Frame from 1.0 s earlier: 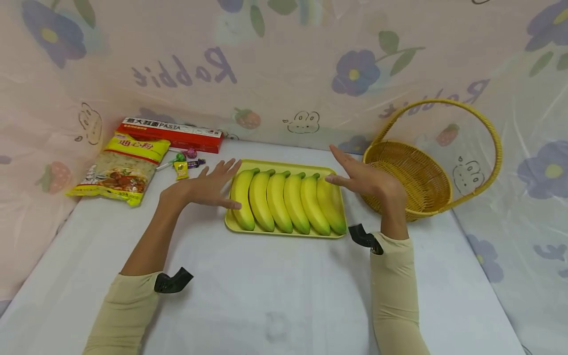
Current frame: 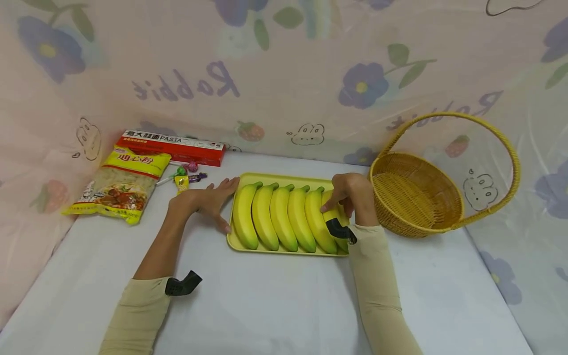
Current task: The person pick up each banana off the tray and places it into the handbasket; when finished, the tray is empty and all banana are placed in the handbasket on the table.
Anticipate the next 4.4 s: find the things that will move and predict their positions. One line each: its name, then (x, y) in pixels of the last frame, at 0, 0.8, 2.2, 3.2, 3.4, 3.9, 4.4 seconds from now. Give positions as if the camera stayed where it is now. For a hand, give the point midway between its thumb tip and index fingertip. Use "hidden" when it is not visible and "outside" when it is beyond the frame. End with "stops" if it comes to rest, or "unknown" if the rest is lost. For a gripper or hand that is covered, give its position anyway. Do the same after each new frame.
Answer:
yellow banana: (333, 216) (335, 213) (383, 171) hidden hidden hidden (412, 196)
right hand: (335, 212) (338, 214) (385, 177) unknown

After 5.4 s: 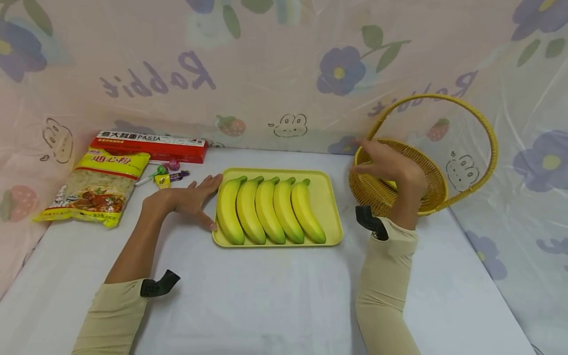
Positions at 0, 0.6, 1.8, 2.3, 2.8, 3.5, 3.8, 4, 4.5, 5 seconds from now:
yellow banana: (303, 210) (303, 210) (304, 211) (309, 210) (319, 202) (342, 169) (361, 162) (377, 162) (386, 169) (376, 180)
right hand: (353, 158) (318, 181) (298, 202) (304, 197) (310, 187) (335, 168) (351, 157) (368, 156) (385, 161) (377, 175)

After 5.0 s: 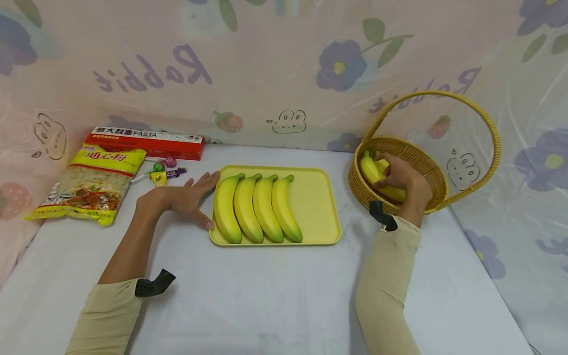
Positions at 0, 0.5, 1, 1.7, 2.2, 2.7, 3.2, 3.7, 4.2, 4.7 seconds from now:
yellow banana: (376, 178) (378, 180) (379, 180) (380, 181) (388, 189) stops
right hand: (377, 173) (379, 173) (379, 172) (377, 170) (378, 163) (365, 160) (351, 161) (338, 164) (300, 179) (279, 199)

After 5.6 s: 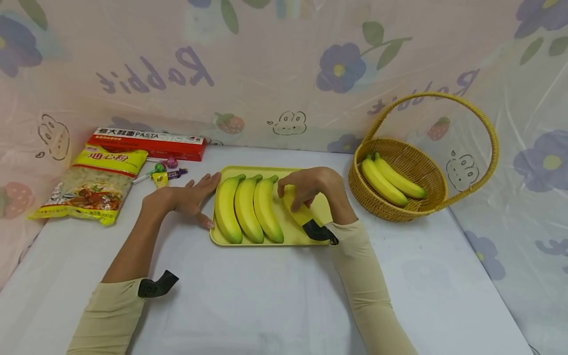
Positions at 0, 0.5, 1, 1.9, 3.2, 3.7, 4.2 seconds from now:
yellow banana: (299, 210) (320, 198) (362, 175) (371, 183) (372, 186) (375, 190) (375, 190)
right hand: (289, 207) (305, 189) (353, 160) (370, 179) (375, 179) (373, 175) (352, 172)

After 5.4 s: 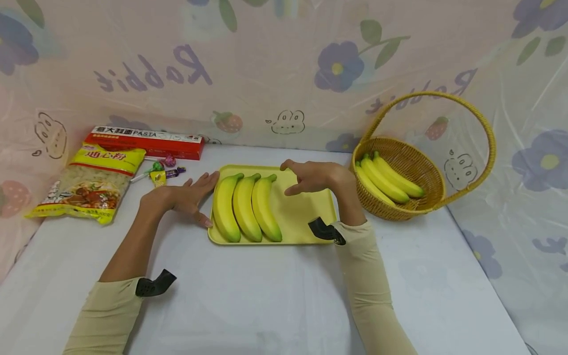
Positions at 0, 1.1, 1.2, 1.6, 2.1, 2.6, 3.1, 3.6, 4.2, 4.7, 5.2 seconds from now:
yellow banana: (262, 208) (276, 214) (278, 214) (283, 213) (293, 207) (313, 191) (342, 175) (379, 155) (408, 167) (396, 169) (395, 170)
right hand: (284, 183) (262, 211) (265, 212) (273, 211) (284, 201) (303, 183) (336, 160) (381, 148) (411, 160) (399, 163) (399, 161)

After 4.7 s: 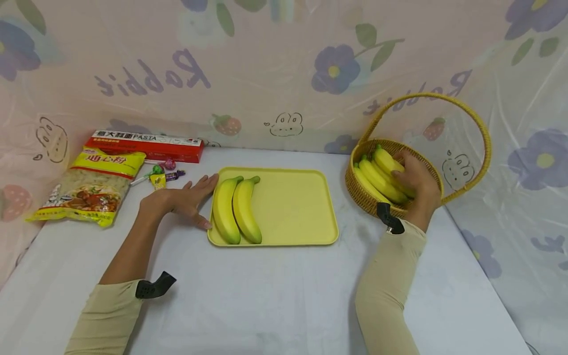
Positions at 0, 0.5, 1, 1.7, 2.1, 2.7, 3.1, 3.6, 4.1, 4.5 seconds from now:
yellow banana: (242, 210) (242, 210) (242, 210) (242, 210) (242, 210) (242, 210) (242, 210) (243, 210) (248, 212) (255, 215)
right hand: (397, 164) (397, 162) (400, 155) (378, 148) (344, 144) (279, 167) (252, 190) (243, 206) (243, 212) (244, 213)

